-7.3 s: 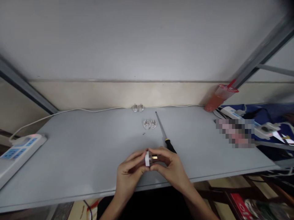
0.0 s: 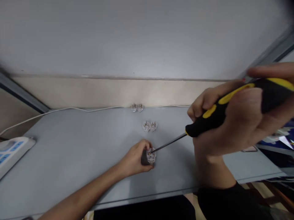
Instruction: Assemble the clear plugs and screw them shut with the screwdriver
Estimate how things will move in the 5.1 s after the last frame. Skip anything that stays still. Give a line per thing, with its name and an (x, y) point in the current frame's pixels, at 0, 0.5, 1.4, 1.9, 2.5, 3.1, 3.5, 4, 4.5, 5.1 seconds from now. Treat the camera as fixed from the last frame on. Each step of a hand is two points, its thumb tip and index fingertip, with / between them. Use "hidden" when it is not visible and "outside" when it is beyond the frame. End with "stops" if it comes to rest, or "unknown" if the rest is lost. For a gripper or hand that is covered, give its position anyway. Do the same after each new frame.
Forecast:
black and yellow screwdriver: hidden (189, 118) (184, 111) (188, 113) (186, 113) (189, 119) (183, 113) (189, 117) (187, 115) (178, 112)
clear plug with white base: (151, 156) (151, 158) (153, 160) (157, 158) (153, 162) (153, 162) (152, 163) (153, 161) (153, 158) (153, 158)

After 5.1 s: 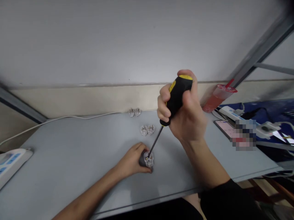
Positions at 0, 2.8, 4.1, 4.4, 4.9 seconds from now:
black and yellow screwdriver: (168, 115) (189, 123) hidden (181, 123) (184, 125)
clear plug with white base: (149, 159) (145, 112) stops
clear plug shell: (144, 130) (149, 164) (150, 167) (151, 168) (153, 168)
right hand: (186, 91)/(181, 74) (193, 97)/(224, 78) unknown

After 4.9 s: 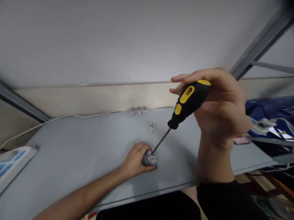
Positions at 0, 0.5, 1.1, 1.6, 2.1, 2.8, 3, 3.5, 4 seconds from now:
black and yellow screwdriver: (178, 117) (177, 115) (176, 111) (179, 115) (181, 115) (175, 114) (178, 116) (175, 112) (173, 114)
right hand: (202, 93)/(191, 82) (188, 93)/(192, 73) (190, 92)/(193, 70) (194, 90)/(188, 75) (192, 99)/(195, 72) (181, 99)/(188, 70) (185, 97)/(190, 67) (183, 100)/(191, 69) (179, 101)/(186, 71)

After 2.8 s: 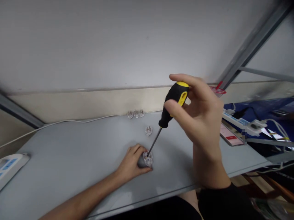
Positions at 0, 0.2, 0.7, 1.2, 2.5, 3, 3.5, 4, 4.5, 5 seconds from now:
black and yellow screwdriver: (166, 117) (168, 119) (166, 116) (164, 120) (165, 122) (165, 122) (166, 120) (164, 116) (183, 108) (187, 140)
left hand: (150, 171)/(149, 154) (150, 171)/(148, 154) (150, 171)/(148, 154) (151, 171)/(148, 154) (151, 171)/(148, 154) (151, 171)/(148, 154) (151, 172)/(148, 154) (150, 172)/(148, 154) (141, 149)/(142, 148) (140, 142)/(143, 144)
right hand: (171, 103)/(176, 78) (175, 102)/(177, 74) (174, 104)/(179, 76) (170, 106)/(174, 78) (175, 102)/(176, 79) (174, 102)/(178, 76) (173, 104)/(175, 75) (176, 104)/(180, 69) (198, 94)/(213, 56) (186, 143)/(200, 140)

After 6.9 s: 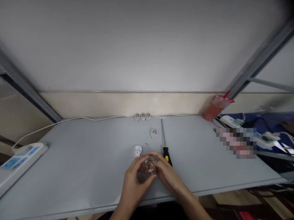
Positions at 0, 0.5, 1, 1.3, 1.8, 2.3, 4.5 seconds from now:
black and yellow screwdriver: (165, 149) (170, 141) (177, 142) (171, 143) stops
brass plug pin: hidden hidden hidden hidden hidden (148, 165) (152, 156)
left hand: (152, 174)/(152, 158) (149, 172)/(149, 156) (151, 173)/(149, 159) (152, 176)/(149, 163) (151, 174)/(145, 165) (150, 173)/(146, 164) (147, 177)/(147, 167)
right hand: (152, 161)/(147, 155) (168, 158)/(169, 146) (175, 156)/(173, 148) (153, 163)/(150, 166) (155, 152)/(152, 154) (149, 166)/(148, 166) unknown

